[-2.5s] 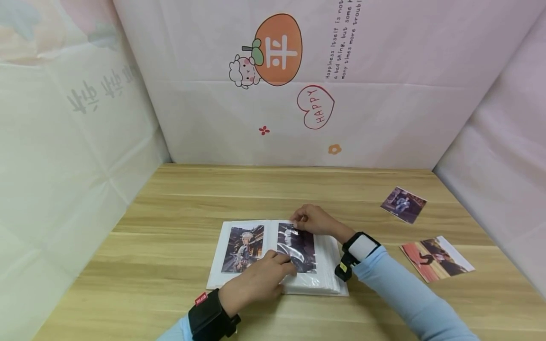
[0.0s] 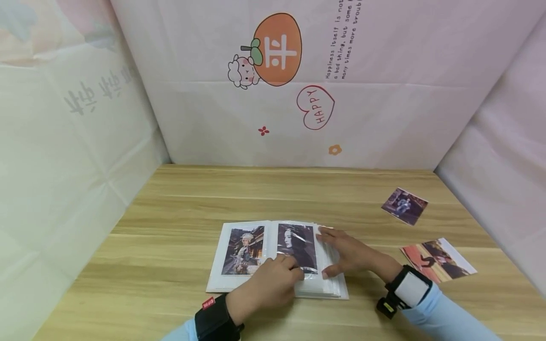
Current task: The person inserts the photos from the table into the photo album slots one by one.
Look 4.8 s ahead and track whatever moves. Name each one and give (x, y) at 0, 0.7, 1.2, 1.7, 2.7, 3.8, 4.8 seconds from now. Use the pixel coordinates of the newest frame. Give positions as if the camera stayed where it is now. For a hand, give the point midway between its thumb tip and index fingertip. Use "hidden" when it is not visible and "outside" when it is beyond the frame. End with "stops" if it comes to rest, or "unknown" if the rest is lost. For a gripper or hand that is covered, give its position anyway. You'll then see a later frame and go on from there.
dark portrait photo: (297, 248) (296, 247) (294, 234) (283, 223) hidden hidden hidden
left hand: (301, 282) (314, 283) (309, 264) (286, 254) (236, 261) (232, 275) (236, 274)

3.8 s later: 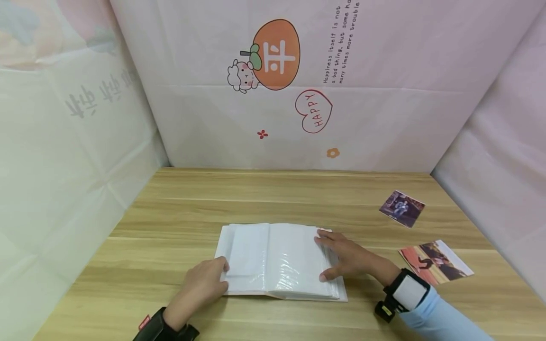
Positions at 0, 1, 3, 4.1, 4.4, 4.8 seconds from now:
photo of person on red running track: (436, 262) (436, 262) hidden (394, 236) (368, 225) (335, 212)

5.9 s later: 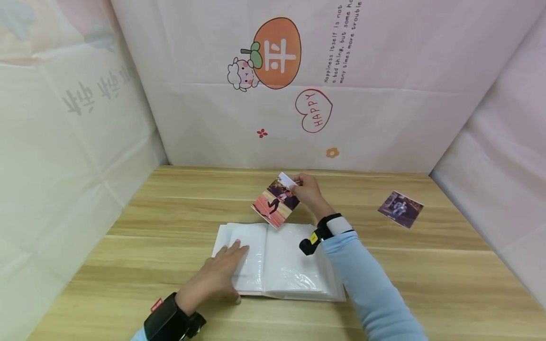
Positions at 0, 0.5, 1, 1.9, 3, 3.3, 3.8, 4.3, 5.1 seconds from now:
photo of person on red running track: (277, 200) (268, 196) (259, 197) (251, 204) (252, 208) (251, 208) (249, 216) (247, 224) (246, 228)
right hand: (297, 185) (289, 183) (279, 183) (268, 188) (270, 192) (269, 193) (264, 197) (262, 206) (261, 209)

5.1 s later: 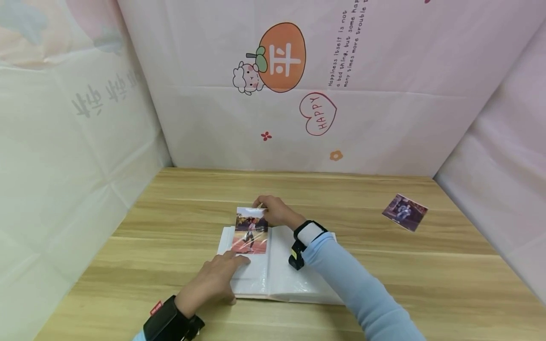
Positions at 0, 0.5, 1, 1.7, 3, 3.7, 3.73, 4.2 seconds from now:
photo of person on red running track: (251, 230) (249, 238) (248, 245) (247, 256) stops
right hand: (265, 212) (264, 219) (260, 225) (259, 233) (268, 233) (307, 255) (309, 255) (321, 259)

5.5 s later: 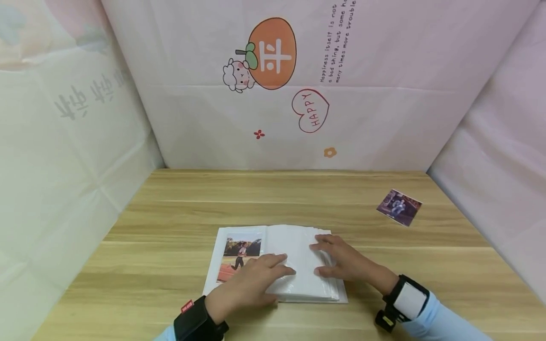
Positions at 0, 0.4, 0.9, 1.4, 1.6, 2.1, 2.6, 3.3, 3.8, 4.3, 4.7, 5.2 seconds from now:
purple photo of person in denim: (399, 207) (399, 207) (399, 207) (399, 206) (397, 208) (391, 221) (394, 227) (393, 232) (393, 226) (384, 216) (360, 206) (326, 201)
right hand: (319, 259) (319, 259) (339, 231) (391, 213) (397, 217) (397, 217) (402, 222) (400, 233) (409, 221) (400, 209) (376, 198) (343, 195)

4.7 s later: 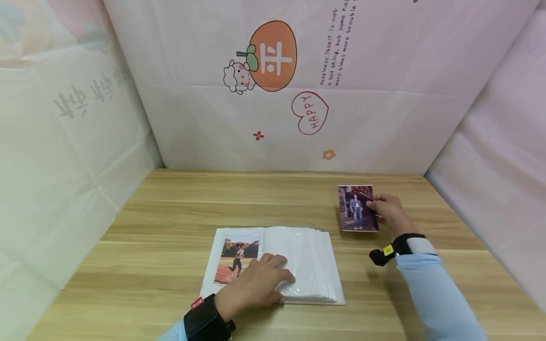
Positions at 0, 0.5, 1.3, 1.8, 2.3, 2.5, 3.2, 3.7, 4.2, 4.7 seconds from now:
purple photo of person in denim: (358, 208) (324, 203) (291, 198) (289, 200) (290, 203) (292, 205) (292, 205) (291, 207) (290, 210) (290, 213)
right hand: (374, 201) (341, 197) (309, 197) (307, 199) (309, 198) (312, 192) (310, 192) (307, 194) (306, 195) (305, 199)

